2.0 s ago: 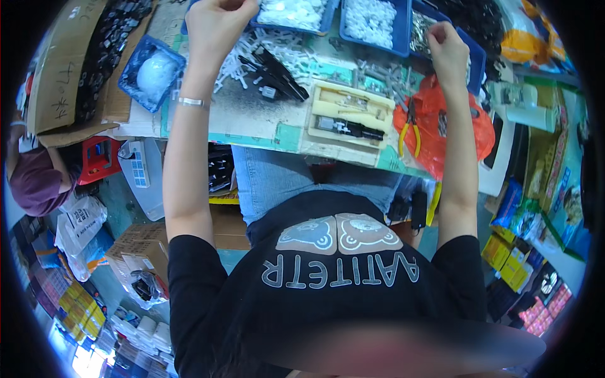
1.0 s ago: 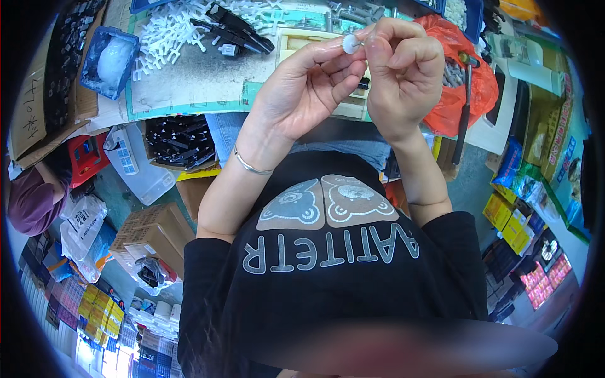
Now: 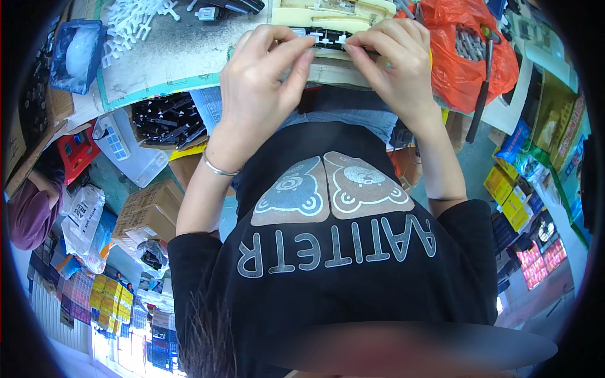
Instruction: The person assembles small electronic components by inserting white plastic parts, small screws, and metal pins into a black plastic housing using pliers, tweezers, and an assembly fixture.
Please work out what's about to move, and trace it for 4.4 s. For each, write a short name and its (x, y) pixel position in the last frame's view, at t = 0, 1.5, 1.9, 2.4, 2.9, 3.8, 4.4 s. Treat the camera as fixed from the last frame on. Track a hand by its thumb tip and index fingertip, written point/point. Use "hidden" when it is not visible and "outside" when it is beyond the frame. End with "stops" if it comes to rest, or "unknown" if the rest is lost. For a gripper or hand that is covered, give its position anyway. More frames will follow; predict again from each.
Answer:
white cross-shaped plastic rod: hidden hidden outside (214, 28) (73, 65) outside (342, 39)
grey plastic tube: hidden outside outside outside outside outside (378, 45)
left hand: (307, 58)/(311, 44) outside outside (227, 25)/(212, 22) (68, 68)/(68, 59) (165, 17)/outside (311, 52)/(320, 37)
right hand: (353, 49)/(356, 43) outside outside (342, 8)/outside outside (280, 19)/outside (383, 66)/(390, 46)

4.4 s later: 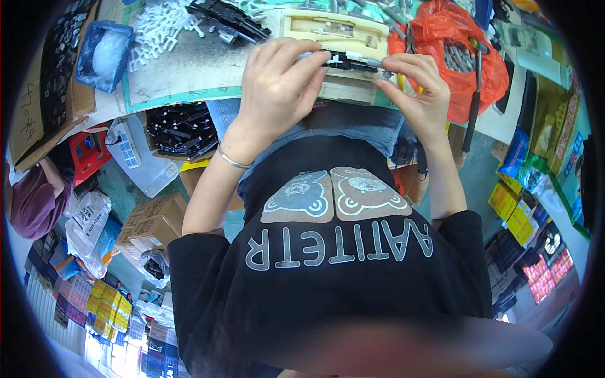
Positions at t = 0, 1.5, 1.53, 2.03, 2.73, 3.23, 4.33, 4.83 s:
black plastic housing cover: hidden (240, 14) (242, 17) (336, 80) (345, 61) stops
small hammer: (475, 92) (475, 92) (475, 92) (475, 92) (479, 72) (423, 87) (414, 92) (426, 91)
grey plastic tube: (374, 64) hidden hidden (361, 63) hidden hidden hidden hidden
left hand: (317, 71)/(324, 58) (235, 46)/(248, 22) (237, 47)/(247, 25) (304, 89)/(297, 63) (322, 71)/(329, 53) (326, 65)/(326, 63) (330, 71)/(334, 53) (330, 69)/(331, 56)
right hand: (379, 83)/(385, 65) (272, 24)/(280, 2) (270, 25)/outside (356, 87)/(354, 76) (474, 54)/(481, 51) (421, 80)/(423, 61) (384, 81)/(386, 62) (405, 77)/(405, 76)

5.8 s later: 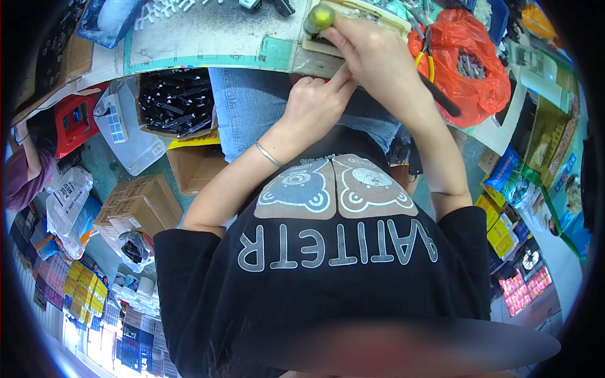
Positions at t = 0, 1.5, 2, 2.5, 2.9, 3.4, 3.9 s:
black plastic housing: hidden (380, 60) (386, 61) (394, 65) (393, 57) (365, 59) (355, 57)
black plastic housing cover: hidden (380, 58) (386, 58) (394, 62) (393, 54) (365, 55) (355, 53)
small hammer: (388, 59) (480, 100) stops
left hand: (339, 95)/(340, 91) (384, 70)/(391, 52) (387, 68)/(394, 55) (388, 73)/(398, 59) (387, 61)/(395, 51) (360, 69)/(371, 51) (366, 66)/(379, 43)
right hand: (330, 34)/(333, 23) (424, 68)/(431, 65) (454, 66)/(460, 60) (471, 10)/(473, 6) (488, 12)/(484, 7) (407, 57)/(395, 42) (395, 62)/(392, 44)

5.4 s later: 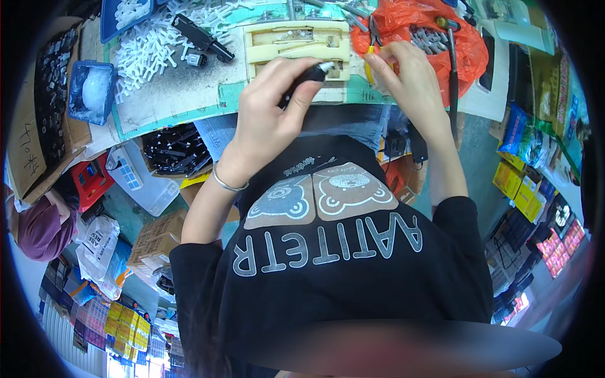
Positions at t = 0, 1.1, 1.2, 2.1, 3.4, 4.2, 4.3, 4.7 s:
black plastic housing: (304, 79) (298, 72) (306, 65) hidden hidden hidden hidden hidden
black plastic housing cover: (303, 77) (298, 69) (305, 62) hidden hidden hidden hidden hidden
yellow-handled pliers: (374, 49) (348, 89) (346, 84) (366, 42) (367, 48) stops
small motor: (196, 60) (196, 60) (196, 60) (196, 60) (202, 61) (243, 78) (261, 71) (270, 69)
black plastic housing: hidden hidden hidden hidden (342, 16) (287, 67) (290, 65) (295, 68)
small white cap: (326, 66) (315, 58) (317, 54) hidden hidden hidden hidden hidden
left hand: (316, 90)/(314, 66) (312, 74)/(307, 52) (313, 70)/(310, 49) (214, 185)/(214, 180) (214, 65)/(201, 63) (243, 79)/(239, 62) (260, 73)/(252, 59) (263, 62)/(249, 53)
right hand: (367, 67)/(377, 64) (348, 118)/(350, 112) (339, 114)/(342, 107) (361, 48)/(380, 49) (348, 18)/outside (314, 75)/(318, 69) (313, 73)/(319, 68) (321, 46)/(329, 37)

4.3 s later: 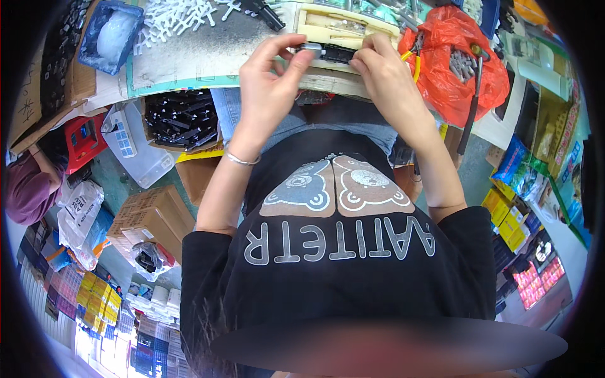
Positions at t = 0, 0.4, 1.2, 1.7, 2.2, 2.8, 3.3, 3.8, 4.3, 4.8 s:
black plastic housing: (334, 53) (343, 56) (348, 56) stops
white plastic gear: hidden hidden hidden hidden outside (353, 76) (333, 51) stops
small metal pin: hidden hidden hidden outside (417, 2) (354, 79) (335, 53) hidden hidden hidden
left hand: (307, 52)/(301, 36) (311, 42)/(301, 29) outside outside outside (344, 102)/(345, 98) (322, 69)/(330, 58) (314, 12)/(314, 3) outside outside
right hand: (356, 66)/(363, 63) (375, 43)/(383, 36) outside outside (424, 9)/(434, 8) (357, 83)/(363, 77) (342, 56)/(348, 47) outside outside outside/(413, 0)

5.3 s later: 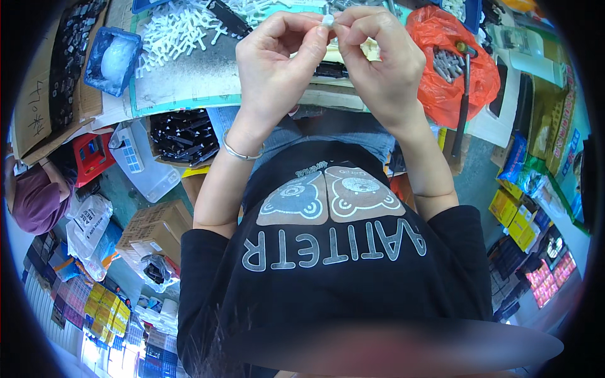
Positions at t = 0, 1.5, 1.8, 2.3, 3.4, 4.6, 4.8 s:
white plastic gear: (327, 20) (313, 66) stops
white plastic gear: hidden hidden hidden hidden (325, 28) (324, 69) (324, 68)
small metal pin: hidden hidden hidden outside (330, 29) (329, 69) (329, 69)
left hand: (323, 30)/(322, 25) (314, 75)/(306, 67) (227, 18)/(223, 11) outside (309, 27)/(323, 20) (314, 87)/(316, 72) (315, 88)/(319, 73)
right hand: (341, 31)/(361, 35) outside outside outside (333, 40)/(346, 39) (339, 74)/(343, 68) (333, 69)/(338, 65)

